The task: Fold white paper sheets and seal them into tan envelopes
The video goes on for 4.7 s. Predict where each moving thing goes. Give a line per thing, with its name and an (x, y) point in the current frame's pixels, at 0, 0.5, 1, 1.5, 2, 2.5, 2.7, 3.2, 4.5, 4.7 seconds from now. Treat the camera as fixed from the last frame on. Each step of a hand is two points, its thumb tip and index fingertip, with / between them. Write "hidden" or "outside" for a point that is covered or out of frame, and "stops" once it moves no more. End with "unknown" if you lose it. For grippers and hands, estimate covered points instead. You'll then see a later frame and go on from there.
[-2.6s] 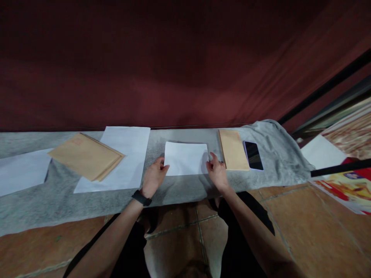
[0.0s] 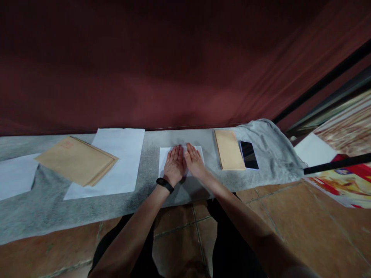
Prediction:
left hand: (184, 162)/(182, 149) (181, 159)/(180, 149) (179, 158)/(172, 148) (174, 160)/(165, 150) (175, 163)/(169, 151) (182, 172)/(182, 159) (181, 171)/(178, 158) (172, 167)/(165, 155) (180, 158)/(175, 148) (177, 159)/(171, 148)
right hand: (187, 154)/(187, 146) (183, 157)/(184, 148) (190, 158)/(196, 147) (193, 158)/(201, 147) (195, 158)/(200, 146) (184, 171)/(186, 157) (186, 170)/(190, 156) (194, 165)/(200, 154) (187, 158)/(191, 148) (189, 158)/(194, 147)

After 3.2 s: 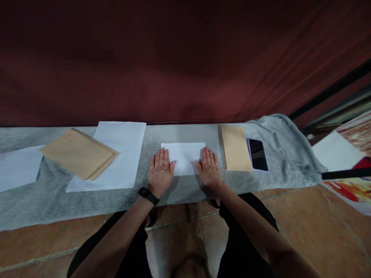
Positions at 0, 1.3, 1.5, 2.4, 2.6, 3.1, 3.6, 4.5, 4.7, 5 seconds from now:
left hand: (173, 164)/(166, 151) (181, 155)/(177, 143) (178, 155)/(173, 144) (178, 163)/(174, 149) (187, 173)/(187, 158) (178, 169)/(176, 155) (177, 168)/(172, 154) (184, 155)/(181, 144) (180, 154)/(176, 143) (176, 154)/(171, 143)
right hand: (196, 163)/(203, 151) (189, 155)/(193, 144) (191, 155)/(197, 144) (190, 161)/(197, 147) (180, 171)/(184, 157) (189, 169)/(196, 154) (200, 162)/(208, 150) (187, 156)/(188, 145) (187, 154)/(192, 144) (190, 153)/(197, 143)

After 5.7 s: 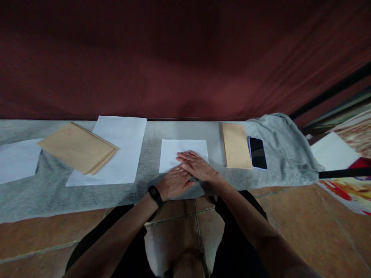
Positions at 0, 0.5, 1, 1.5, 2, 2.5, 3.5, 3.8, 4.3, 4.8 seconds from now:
left hand: (194, 182)/(197, 172) (193, 181)/(196, 168) (184, 167)/(177, 151) (179, 161)/(169, 147) (167, 156)/(161, 145) (166, 157)/(161, 145) (168, 159)/(160, 140) (167, 157)/(161, 139) (180, 164)/(179, 151) (175, 160)/(169, 148)
right hand: (181, 166)/(175, 160) (186, 152)/(185, 142) (191, 152)/(195, 140) (195, 154)/(203, 142) (191, 162)/(196, 148) (174, 175)/(180, 156) (208, 151)/(208, 145) (206, 154)/(205, 145) (180, 163)/(181, 149) (189, 159)/(194, 145)

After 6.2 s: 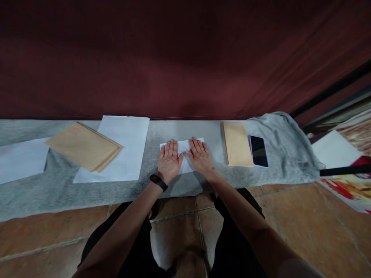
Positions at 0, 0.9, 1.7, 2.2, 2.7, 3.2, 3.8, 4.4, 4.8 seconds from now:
left hand: (182, 155)/(176, 143) (188, 177)/(187, 160) (192, 185)/(184, 166) (180, 172)/(168, 156) (186, 162)/(186, 150) (185, 155)/(183, 144) (179, 156)/(171, 144) (186, 168)/(182, 153) (181, 167)/(175, 153)
right hand: (188, 152)/(190, 141) (192, 170)/(191, 156) (201, 172)/(203, 157) (203, 166)/(209, 154) (186, 164)/(187, 152) (188, 153)/(188, 143) (198, 153)/(202, 142) (191, 167)/(190, 155) (204, 157)/(207, 148)

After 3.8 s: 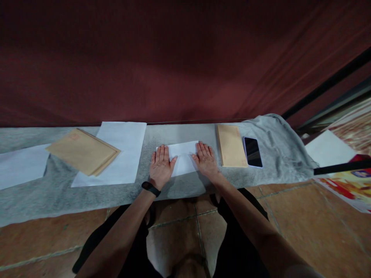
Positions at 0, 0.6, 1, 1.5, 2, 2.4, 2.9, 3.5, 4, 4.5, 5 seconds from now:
left hand: (175, 159)/(167, 147) (181, 170)/(178, 156) (177, 169)/(170, 155) (174, 165)/(168, 152) (151, 147)/(156, 141) (169, 165)/(179, 161) (174, 162)/(174, 163) (171, 161)/(168, 151) (175, 162)/(174, 153) (182, 169)/(179, 155) (178, 165)/(171, 152)
right hand: (193, 156)/(197, 144) (186, 169)/(186, 157) (199, 159)/(203, 150) (201, 150)/(202, 154) (192, 171)/(188, 172) (194, 169)/(191, 169) (198, 154)/(201, 142) (199, 158)/(200, 147) (192, 161)/(191, 152) (186, 171)/(188, 157) (194, 164)/(195, 152)

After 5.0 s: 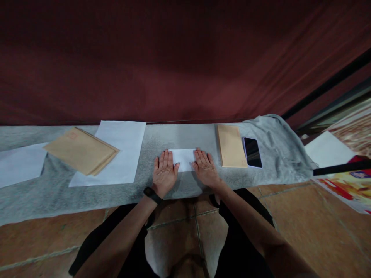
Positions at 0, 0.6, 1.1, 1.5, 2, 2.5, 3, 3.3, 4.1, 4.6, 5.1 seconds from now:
folded white paper sheet: (183, 160) (184, 159) (183, 160) (183, 160) (183, 160) (183, 159) (183, 160) (183, 159) (183, 159) (183, 159) (179, 147)
left hand: (177, 164)/(171, 151) (189, 166)/(190, 153) (184, 161)/(182, 150) (179, 160)/(172, 148) (190, 169)/(194, 156) (187, 159)/(187, 147) (174, 157)/(169, 146) (189, 166)/(191, 154) (187, 163)/(184, 151) (196, 170)/(192, 156) (171, 146)/(178, 143)
right hand: (194, 164)/(195, 152) (189, 163)/(188, 152) (190, 161)/(192, 150) (194, 159)/(199, 147) (192, 169)/(191, 158) (189, 182)/(190, 165) (196, 173)/(200, 159) (189, 171)/(190, 159) (198, 154)/(197, 147) (197, 155)/(197, 155) (199, 148)/(197, 146)

